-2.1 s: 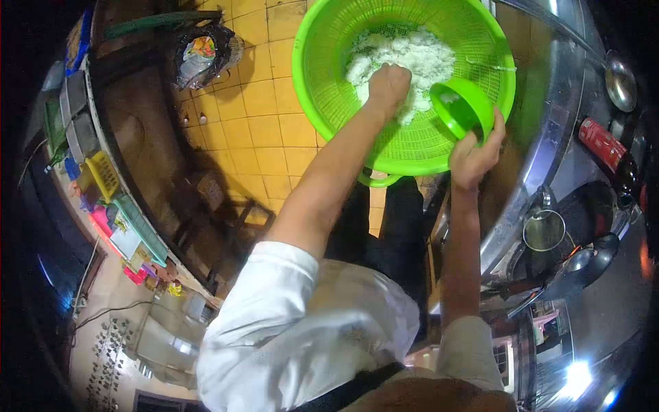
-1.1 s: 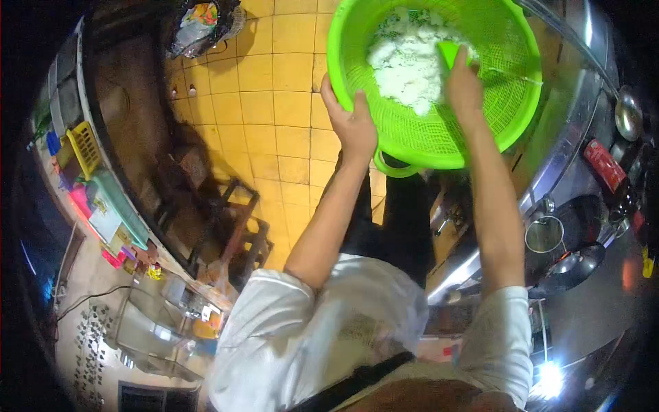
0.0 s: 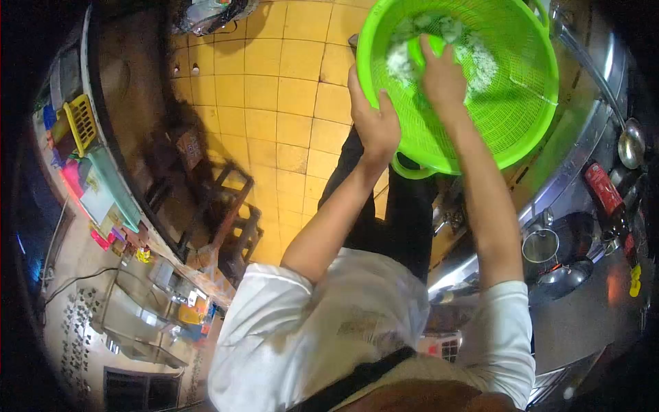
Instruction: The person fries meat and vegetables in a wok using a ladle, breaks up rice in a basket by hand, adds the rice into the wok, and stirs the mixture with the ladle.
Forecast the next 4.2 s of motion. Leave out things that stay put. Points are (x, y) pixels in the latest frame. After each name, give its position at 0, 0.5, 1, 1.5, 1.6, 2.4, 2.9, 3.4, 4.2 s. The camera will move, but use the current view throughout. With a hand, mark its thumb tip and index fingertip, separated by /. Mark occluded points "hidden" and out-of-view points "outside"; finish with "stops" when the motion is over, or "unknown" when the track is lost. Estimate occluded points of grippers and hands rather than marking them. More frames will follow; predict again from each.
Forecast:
large green plastic basket: (456, 78) (462, 79) (457, 75) (458, 74) (458, 73) (457, 69) (465, 72) (471, 77) (471, 77)
small green plastic bowl: (424, 54) (419, 97) (441, 66) (416, 101) (429, 108) (416, 96) (471, 127) (491, 167) (534, 181)
left hand: (381, 88)/(358, 62) (389, 90)/(368, 61) (372, 83)/(348, 54) (372, 82)/(354, 53) (370, 83)/(351, 54) (374, 84)/(348, 57) (379, 90)/(349, 59) (505, 178)/(522, 173) (512, 260)/(518, 267)
right hand: (434, 66)/(427, 36) (429, 116)/(419, 80) (451, 81)/(455, 49) (437, 111)/(418, 81) (452, 108)/(430, 80) (429, 111)/(421, 81) (485, 147)/(498, 101) (496, 197)/(519, 141) (519, 215)/(560, 175)

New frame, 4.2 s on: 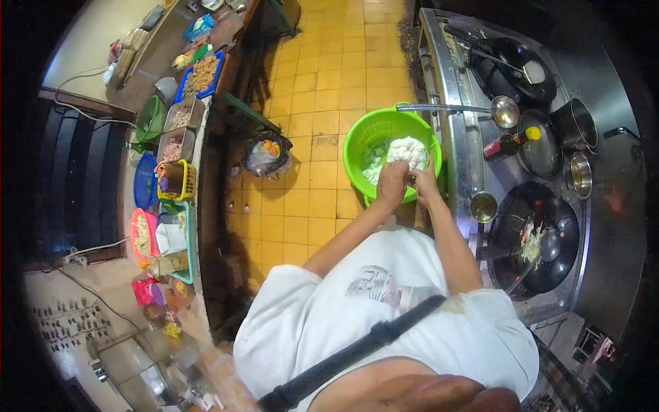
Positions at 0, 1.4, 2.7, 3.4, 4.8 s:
small green plastic bowl: (408, 156) (399, 162) (399, 157) (402, 157) (446, 168)
left hand: (406, 172)/(406, 169) (412, 181)/(415, 170) (401, 172)/(404, 166) (396, 165)/(398, 154) (237, 132)/(239, 129)
right hand: (410, 168)/(424, 149) (416, 176)/(427, 161) (410, 168)/(416, 152) (412, 169)/(415, 155) (393, 167)/(389, 164)

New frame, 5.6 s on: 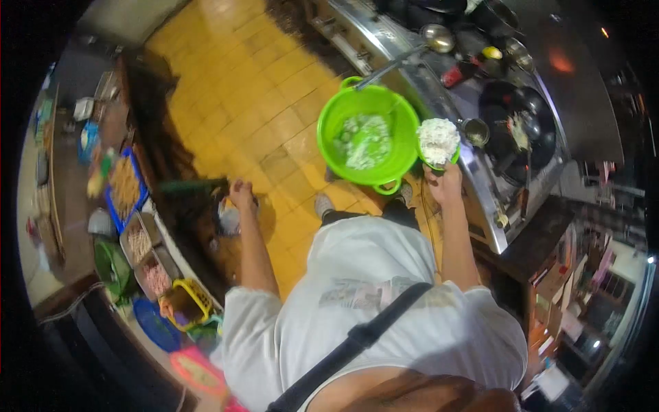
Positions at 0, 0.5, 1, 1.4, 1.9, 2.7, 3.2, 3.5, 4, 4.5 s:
small green plastic bowl: (439, 144) (524, 144) (421, 141) (366, 143) stops
long dark metal ladle: (529, 150) (529, 150) (529, 150) (529, 150) (529, 150) (562, 151) (551, 152) (550, 159) (550, 167) (550, 150)
left hand: (246, 178)/(241, 176) (368, 146)/(359, 141) (364, 159)/(353, 152) (357, 150)/(354, 149) (383, 144)/(383, 133) (383, 146)/(379, 137) (382, 145)/(373, 130) (377, 142)/(366, 137) stops
right hand: (444, 154)/(438, 147) (543, 144)/(551, 137) (487, 138)/(487, 121) (492, 134)/(488, 137) (540, 166)/(543, 157) (543, 200)/(546, 200) (535, 200)/(535, 201) (533, 204)/(533, 206) (537, 205)/(538, 207) (536, 198)/(536, 200)

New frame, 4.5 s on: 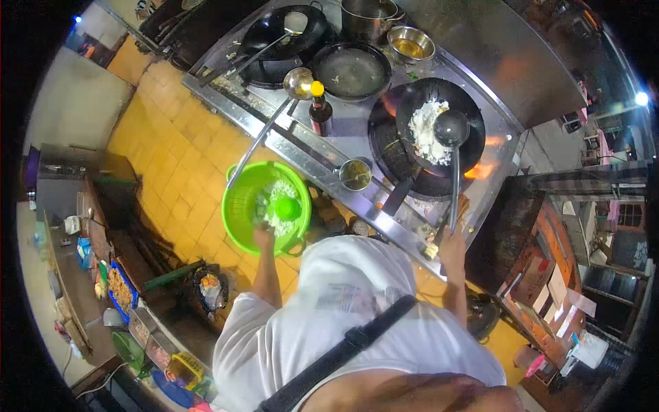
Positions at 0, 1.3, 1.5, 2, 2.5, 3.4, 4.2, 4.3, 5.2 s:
long dark metal ladle: (455, 154) (449, 132) (452, 136) (457, 150) (444, 170) (449, 172) (449, 152) (468, 149) (463, 127)
black wok with handle: (439, 126) (439, 126) (439, 126) (439, 126) (440, 129) (436, 155) (437, 130) stops
left hand: (271, 222)/(265, 220) (273, 229)/(263, 224) (271, 233)/(260, 228) (290, 206)/(285, 194) (423, 196)/(422, 202) (433, 238)/(428, 242) (411, 196)/(406, 193) (378, 195)/(370, 186) (274, 234)/(271, 236)
right hand: (447, 225)/(453, 225) (438, 195)/(446, 197) (444, 197)/(451, 198) (476, 218)/(480, 203) (463, 233)/(465, 212) (466, 254)/(470, 232) (450, 207)/(444, 211) (510, 190)/(499, 186) (535, 83)/(521, 92)

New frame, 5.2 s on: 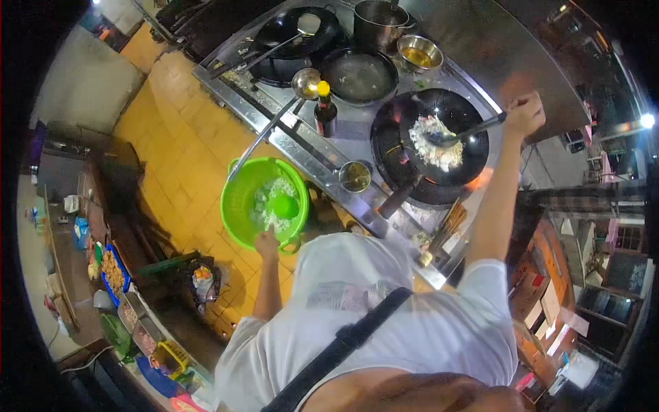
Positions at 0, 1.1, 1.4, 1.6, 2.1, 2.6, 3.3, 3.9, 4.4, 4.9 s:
long dark metal ladle: (463, 134) (476, 129) (480, 137) (476, 146) (477, 141) (472, 130) (473, 128) (452, 134) (459, 135) (483, 137)
left hand: (271, 230)/(267, 232) (269, 219)/(268, 218) (274, 216)/(272, 212) (273, 217)/(271, 219) (274, 218)/(267, 215) (265, 222)/(259, 220) (273, 216)/(271, 215) (270, 223)/(271, 225) (272, 221)/(271, 219) (265, 221)/(264, 221)
right hand: (536, 93)/(522, 102) (531, 92)/(522, 99) (524, 83)/(515, 91) (526, 92)/(515, 100) (519, 95)/(510, 102) (518, 106)/(508, 115) (538, 90)/(526, 98) (528, 86)/(516, 95) (533, 95)/(520, 102) (517, 94)/(510, 99)

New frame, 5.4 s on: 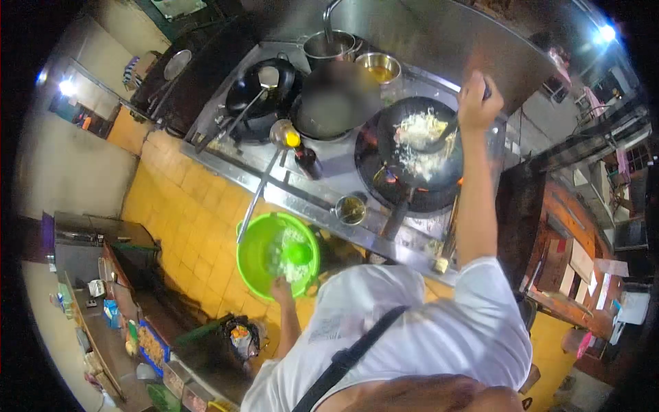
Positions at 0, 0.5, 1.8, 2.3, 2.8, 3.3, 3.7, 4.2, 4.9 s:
long dark metal ladle: (443, 137) (441, 147) (442, 133) (442, 138) (428, 189) (418, 199) (423, 200) (431, 204) (460, 178)
black wok with handle: (422, 143) (422, 143) (422, 143) (425, 144) (419, 170) (413, 176) (415, 176) (418, 166) (418, 163)
left hand: (284, 273)/(283, 273) (289, 266)/(289, 266) (293, 269)/(287, 266) (386, 226)/(378, 221) (436, 223)/(433, 228) (416, 253)/(412, 262) (414, 255)/(411, 259) (412, 221)/(410, 226) (414, 231)/(410, 227)
right hand: (473, 71)/(466, 83) (463, 77)/(458, 89) (471, 76)/(465, 89) (478, 104)/(474, 108) (477, 261)/(476, 233) (457, 280)/(458, 254) (455, 286)/(458, 262) (460, 281)/(462, 253) (482, 262)/(488, 240)

